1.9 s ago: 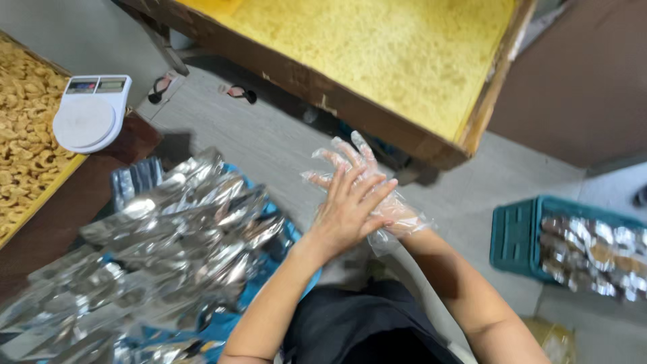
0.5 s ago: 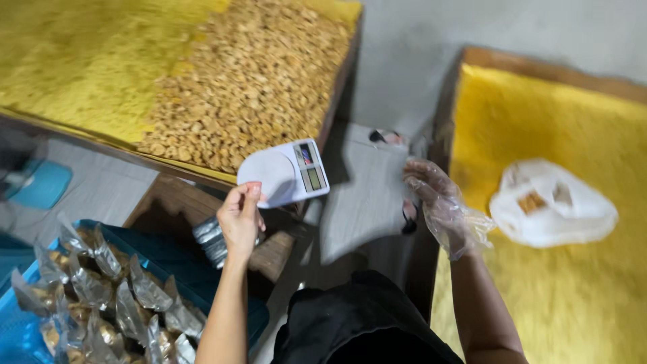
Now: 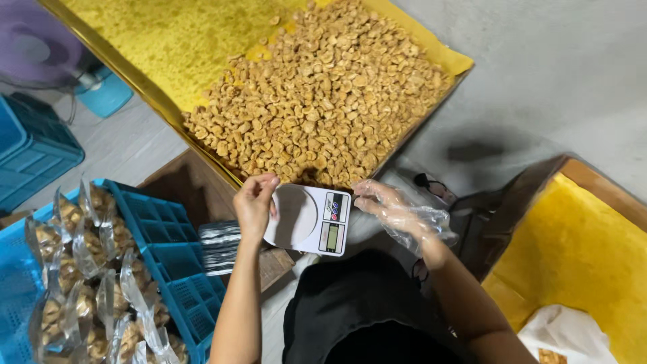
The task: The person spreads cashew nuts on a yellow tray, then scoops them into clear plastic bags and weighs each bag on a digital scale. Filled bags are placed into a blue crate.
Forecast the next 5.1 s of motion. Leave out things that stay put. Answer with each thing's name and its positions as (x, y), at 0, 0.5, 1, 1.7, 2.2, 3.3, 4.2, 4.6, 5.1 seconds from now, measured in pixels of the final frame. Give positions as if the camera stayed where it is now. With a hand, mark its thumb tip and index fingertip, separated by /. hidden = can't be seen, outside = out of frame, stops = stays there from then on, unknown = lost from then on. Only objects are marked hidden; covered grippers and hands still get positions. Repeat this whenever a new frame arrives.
clear and silver stand-up pouch: hidden hidden hidden hidden (229, 254) (300, 95) (290, 96) (321, 91) (320, 101)
left hand: (269, 179)/(269, 181) (306, 153)/(321, 170) (429, 214)/(419, 197) (244, 284)/(224, 297) (227, 264)/(230, 271) (337, 103)/(330, 96) (328, 112)/(296, 105) (278, 135)/(274, 137) (277, 129)/(275, 133)
right hand: (354, 203)/(352, 185) (376, 126)/(366, 117) (364, 117)/(351, 111) (308, 183)/(299, 174) (317, 155)/(311, 149) (333, 104)/(334, 110) (319, 100)/(321, 105) (362, 44)/(346, 55) (353, 71)/(356, 81)

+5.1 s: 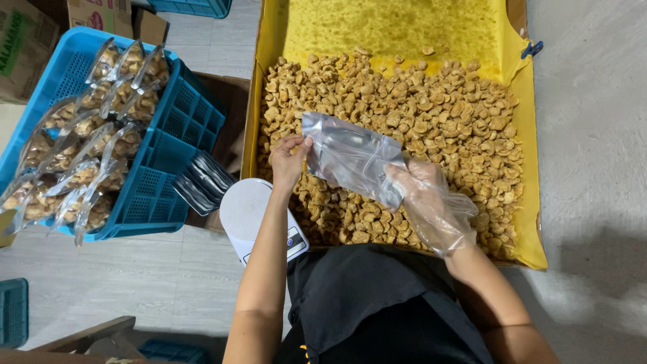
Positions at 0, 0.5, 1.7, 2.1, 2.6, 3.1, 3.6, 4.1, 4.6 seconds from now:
clear and silver stand-up pouch: (353, 159) (354, 156) (303, 134) (312, 146) (326, 160) (381, 156) (400, 148) (394, 154) (325, 152)
handful of golden nuts: hidden hidden hidden hidden (393, 181) (440, 132) (431, 114) (407, 131) hidden
left hand: (310, 141)/(307, 142) (302, 136)/(302, 135) (281, 147)/(298, 114) (285, 168)/(297, 130) (304, 178)/(315, 141) (368, 173)/(368, 146) (402, 159)/(386, 123) (391, 158)/(384, 125) (315, 173)/(322, 129)
right hand: (386, 170)/(383, 180) (400, 172)/(388, 162) (423, 156)/(434, 126) (387, 204)/(390, 166) (385, 196)/(392, 173) (453, 119)/(443, 101) (450, 108)/(451, 82) (439, 91)/(429, 84) (350, 170)/(363, 131)

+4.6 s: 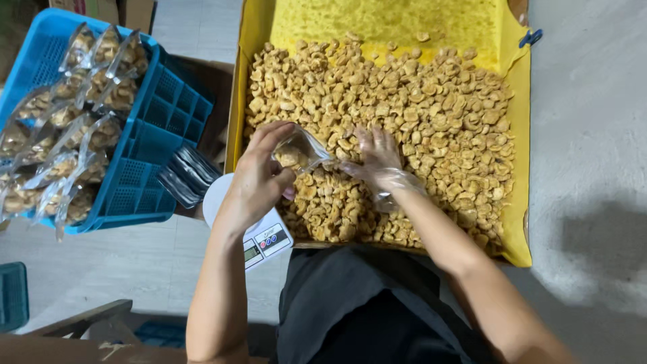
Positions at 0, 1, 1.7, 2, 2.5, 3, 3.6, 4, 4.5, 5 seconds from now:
clear and silver stand-up pouch: (298, 154) (352, 160) (395, 149) (392, 148) (371, 170) (351, 163) (410, 141) (413, 141) (411, 136) (405, 134)
handful of golden nuts: hidden hidden hidden hidden hidden (387, 133) (457, 101) (434, 108) (413, 129) hidden
left hand: (287, 177)/(295, 129) (335, 178)/(351, 125) (387, 153)/(385, 115) (380, 155)/(395, 125) (362, 183)/(371, 147) (339, 177)/(344, 145) (402, 152)/(403, 117) (408, 151)/(405, 118) (402, 139)/(400, 117) (397, 145)/(411, 111)
right hand: (333, 167)/(348, 126) (365, 171)/(356, 162) (434, 100)/(422, 94) (470, 77)/(457, 73) (370, 112)/(382, 79) (391, 140)/(375, 128) (473, 87)/(450, 69) (449, 96)/(454, 80) (487, 92)/(470, 88) (479, 137)/(476, 124)

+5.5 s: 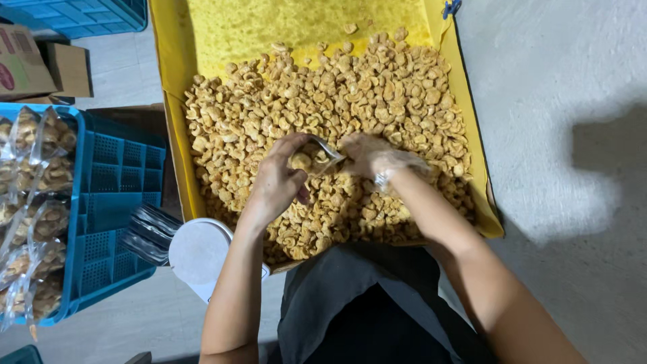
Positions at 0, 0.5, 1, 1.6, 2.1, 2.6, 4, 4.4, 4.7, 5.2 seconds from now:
clear and silver stand-up pouch: (315, 160) (311, 175) (344, 153) (335, 153) (322, 158) (282, 169) (351, 158) (324, 174) (250, 212) (155, 286)
handful of golden nuts: hidden hidden (384, 128) (359, 115) hidden hidden hidden hidden hidden hidden
left hand: (303, 173)/(309, 140) (299, 194)/(306, 151) (333, 168)/(338, 132) (328, 168)/(332, 135) (306, 168)/(317, 137) (266, 192)/(272, 151) (334, 165)/(345, 131) (310, 179)/(313, 145) (232, 233)/(231, 193) (136, 298)/(122, 270)
right hand: (341, 168)/(344, 142) (339, 172)/(350, 179) (376, 143)/(366, 113) (343, 135)/(328, 108) (371, 90)/(368, 55) (330, 164)/(327, 157) (385, 127)/(373, 96) (394, 134)/(387, 117) (348, 168)/(346, 147) (290, 203)/(284, 184)

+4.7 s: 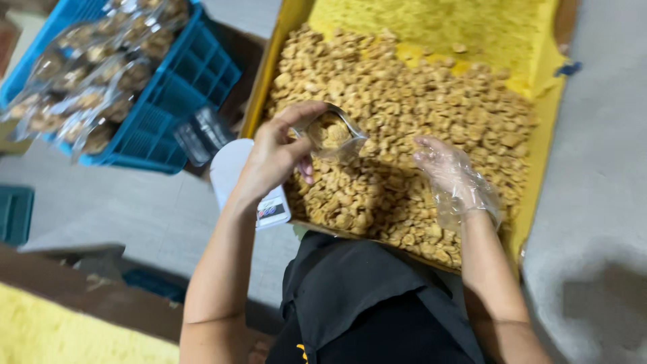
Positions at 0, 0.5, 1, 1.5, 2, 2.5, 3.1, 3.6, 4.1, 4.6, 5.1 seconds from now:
clear and silver stand-up pouch: (332, 135) (212, 162) (191, 170) (213, 160) (285, 86) (342, 74) (332, 103) (322, 112) (328, 120) (323, 125) (329, 102)
left hand: (304, 147)/(321, 113) (189, 165)/(188, 136) (136, 175)/(116, 153) (216, 178)/(199, 165) (234, 42)/(224, 55) (321, 55)/(311, 52) (295, 77)/(303, 67) (291, 86)/(294, 69) (296, 117)/(307, 102) (303, 112)/(305, 109) (302, 88)/(296, 92)
right hand: (411, 156)/(416, 138) (344, 161)/(345, 143) (348, 161)/(349, 145) (345, 163)/(346, 146) (350, 124)/(343, 129) (384, 123)/(368, 110) (376, 135)/(368, 114) (370, 142)/(355, 121) (366, 145)/(349, 125) (362, 146)/(348, 128) (381, 136)/(373, 129)

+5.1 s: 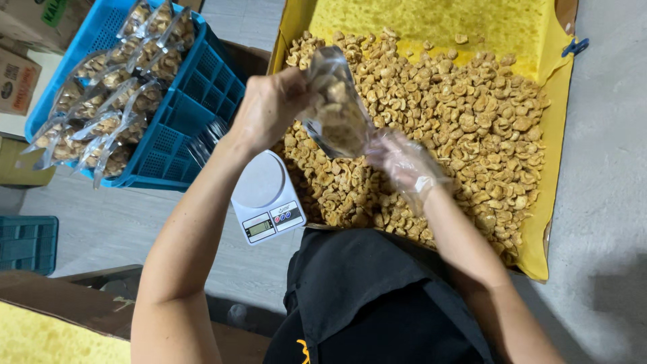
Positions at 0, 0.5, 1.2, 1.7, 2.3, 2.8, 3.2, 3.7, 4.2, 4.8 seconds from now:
clear and silver stand-up pouch: (335, 105) (326, 142) (319, 160) (319, 160) (322, 191) (329, 203) (335, 201) (340, 216) (329, 209) (321, 209)
left hand: (307, 95)/(302, 99) (319, 142)/(311, 134) (314, 168)/(310, 131) (319, 164)/(311, 149) (309, 138)/(325, 143) (329, 178)/(333, 175) (318, 167)/(319, 162) (323, 169)/(317, 171) (319, 154)/(315, 150) (297, 174)/(288, 164)
right hand: (389, 135)/(380, 130) (365, 152)/(359, 152) (303, 133)/(311, 139) (324, 146)/(314, 134) (340, 155)/(320, 150) (361, 166)/(340, 156) (366, 170)/(336, 156) (336, 164)/(334, 158) (342, 160)/(335, 153) (337, 159)/(346, 167)

